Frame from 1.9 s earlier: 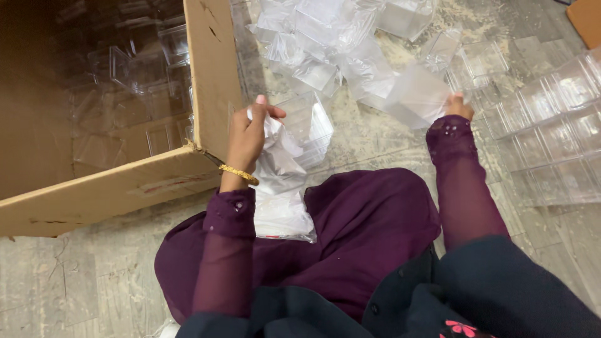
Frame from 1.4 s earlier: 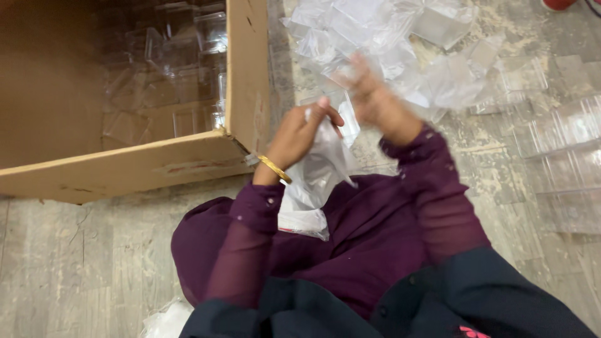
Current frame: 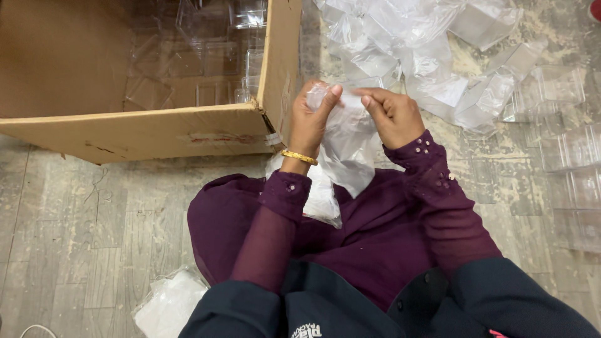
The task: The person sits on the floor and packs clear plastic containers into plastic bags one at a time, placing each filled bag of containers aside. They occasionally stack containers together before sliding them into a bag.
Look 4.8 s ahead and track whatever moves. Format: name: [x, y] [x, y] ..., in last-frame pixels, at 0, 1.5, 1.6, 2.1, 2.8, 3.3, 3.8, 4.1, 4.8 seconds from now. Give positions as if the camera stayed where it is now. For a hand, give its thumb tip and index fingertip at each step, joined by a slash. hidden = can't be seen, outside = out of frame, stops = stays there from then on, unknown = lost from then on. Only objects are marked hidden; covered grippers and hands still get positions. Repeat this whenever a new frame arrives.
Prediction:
bunch of thin plastic bags: [347, 141] [353, 129] [353, 126] [354, 133] [353, 134] [352, 124] [332, 103] [348, 133] [345, 154]
clear plastic container in a bag: [484, 101] [484, 101] [484, 101] [484, 101] [484, 101] [484, 101] [484, 101] [484, 101] [501, 80]
clear plastic container: hidden hidden hidden [361, 112] [362, 114] [365, 116] [378, 140] [456, 110] [441, 93]
left hand: [338, 91]/[334, 93] [327, 80]/[329, 89] [328, 77]/[330, 77] [333, 81]/[336, 83] [329, 105]/[328, 105] [323, 99]/[327, 87] [369, 72]/[367, 62] [343, 77]/[345, 93] [363, 120]/[358, 122]
right hand: [363, 102]/[357, 93] [392, 71]/[386, 69] [395, 75]/[392, 68] [386, 84]/[381, 85] [381, 91]/[377, 89] [391, 76]/[391, 74] [393, 111]/[383, 118] [519, 92]/[500, 100] [476, 78]/[499, 106]

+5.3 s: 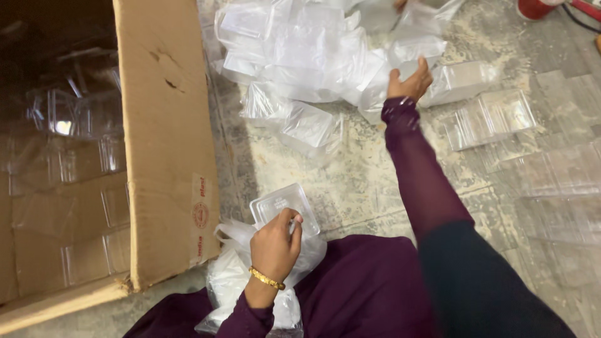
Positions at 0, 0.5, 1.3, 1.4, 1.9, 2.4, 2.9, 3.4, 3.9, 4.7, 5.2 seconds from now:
bunch of thin plastic bags: [296, 253] [281, 257] [265, 246] [263, 243] [272, 239] [290, 256] [287, 240] [272, 236] [279, 232] [298, 229] [398, 246]
pile of bagged clear containers: [300, 64] [304, 59] [364, 24] [364, 23] [358, 34] [391, 20] [455, 132] stops
tall stack of clear containers: [568, 221] [568, 221] [568, 221] [568, 221] [568, 221] [568, 221] [568, 221] outside outside [533, 177] [472, 130]
left hand: [299, 221]/[297, 219] [305, 225]/[302, 219] [315, 232]/[311, 225] [318, 230]/[313, 226] [326, 242]/[321, 229] [310, 227]/[309, 223] [288, 196]/[283, 193] [266, 193]/[266, 196] [273, 189]/[272, 190] [377, 187]/[376, 166] [519, 203]/[502, 156]
right hand: [391, 69]/[439, 52] [296, 133]/[264, 124] [371, 71]/[354, 58] [351, 56]/[349, 47] [277, 50]/[271, 41] [318, 78]/[313, 56] [457, 256]/[472, 239] [528, 262]/[593, 262] [521, 270]/[580, 257] [429, 246]/[439, 226] [387, 220]/[392, 198]

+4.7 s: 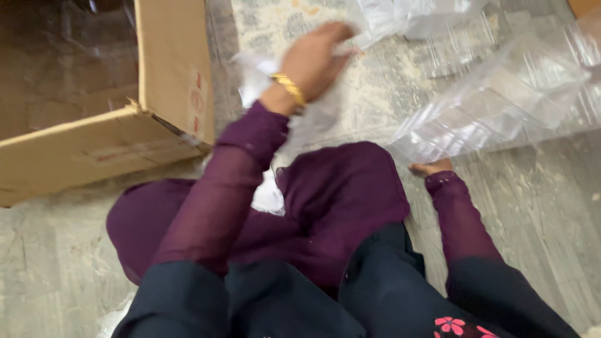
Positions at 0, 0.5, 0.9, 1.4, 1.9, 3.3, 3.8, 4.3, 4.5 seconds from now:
bunch of thin plastic bags: [286, 99] [369, 111] [309, 88] [213, 50] [183, 101] [199, 60] [291, 46] [366, 34] [417, 123]
tall stack of clear containers: [502, 103] [443, 39] [383, 39] [297, 39] [259, 53] stops
clear plastic container: hidden hidden hidden hidden hidden hidden hidden outside [466, 96]
left hand: [351, 55]/[350, 36] [459, 47]/[447, 12] unknown
right hand: [407, 165]/[418, 150] [369, 132]/[375, 119] [321, 94]/[330, 78] [301, 112]/[310, 91] [321, 78]/[316, 38] outside unknown

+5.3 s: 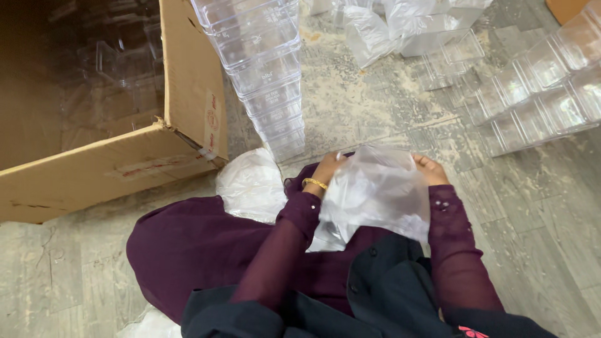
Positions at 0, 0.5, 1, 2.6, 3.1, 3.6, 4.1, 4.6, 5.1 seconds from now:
bunch of thin plastic bags: [362, 199] [343, 200] [320, 192] [289, 193] [270, 188] [293, 194] [332, 204] [344, 205] [345, 207]
clear plastic container: [383, 192] [377, 187] [382, 114] [370, 40] hidden hidden hidden hidden hidden
left hand: [353, 155]/[351, 159] [357, 116]/[354, 117] [324, 137]/[328, 142] [279, 149]/[284, 144] [250, 138]/[252, 134] [278, 136]/[288, 139] [339, 149]/[347, 161] [356, 156]/[363, 157] [358, 159]/[353, 163]
right hand: [405, 161]/[400, 157] [408, 137]/[404, 132] [414, 87]/[402, 97] [302, 159]/[300, 151] [310, 56]/[333, 21] [327, 48]/[340, 25] [387, 207]/[397, 182] [374, 176]/[375, 166] [375, 168]/[371, 166]

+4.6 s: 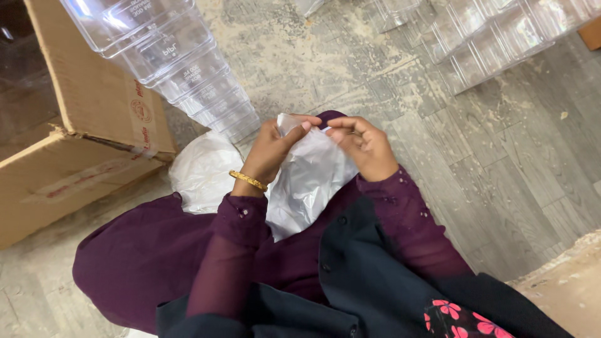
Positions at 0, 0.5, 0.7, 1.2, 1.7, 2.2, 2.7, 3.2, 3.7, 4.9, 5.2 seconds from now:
bunch of thin plastic bags: [308, 178] [309, 180] [312, 183] [316, 176] [313, 167] [324, 143] [301, 181] [287, 153] [262, 179] [280, 182] [277, 164]
clear plastic container: [333, 155] [333, 155] [333, 155] [333, 155] [333, 155] [337, 151] [334, 122] [325, 124] [338, 12] outside outside
clear plastic container: outside outside outside outside outside outside outside outside outside [320, 50] [293, 95]
clear plastic container: [391, 7] [391, 7] [391, 7] [391, 7] [391, 7] [391, 7] [391, 7] [391, 7] [391, 7] [315, 64] [294, 107]
left hand: [310, 125]/[318, 123] [314, 126]/[309, 131] [307, 119]/[309, 135] [297, 126]/[293, 140] [302, 136]/[300, 130] [306, 84]/[311, 86] [309, 113]/[303, 114] [301, 100]/[297, 103] [306, 131]/[309, 135] [283, 140]/[290, 142] [251, 112]/[271, 121]
right hand: [334, 141]/[334, 130] [333, 133]/[329, 131] [339, 123]/[331, 129] [398, 107]/[394, 123] [359, 124]/[346, 121] [367, 83]/[363, 73] [352, 112]/[344, 109] [341, 84]/[330, 96] [364, 28]/[359, 39] [324, 43]/[322, 40] [294, 94]/[292, 75]

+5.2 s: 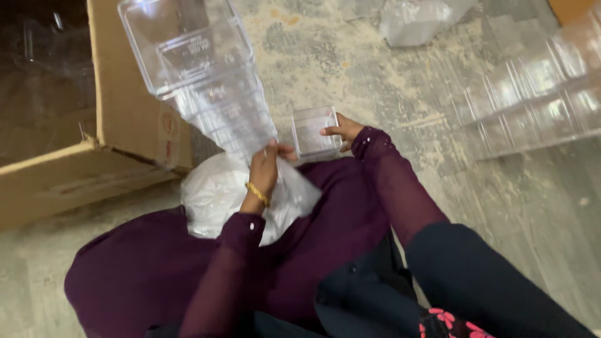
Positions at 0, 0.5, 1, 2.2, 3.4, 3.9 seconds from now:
bunch of thin plastic bags: [286, 195] [311, 186] [312, 196] [328, 154] [315, 215] [311, 168]
clear plastic container: [316, 130] [315, 126] [315, 126] [324, 131] [357, 166] [362, 131]
left hand: [272, 141]/[289, 151] [290, 115]/[312, 134] [319, 137]/[317, 139] [296, 122]/[291, 120] [328, 154]/[327, 163] [322, 99]/[316, 99]
right hand: [317, 130]/[318, 110] [320, 162]/[327, 139] [337, 147]/[333, 143] [333, 105]/[329, 99] [376, 145]/[369, 139] [375, 97]/[366, 108]

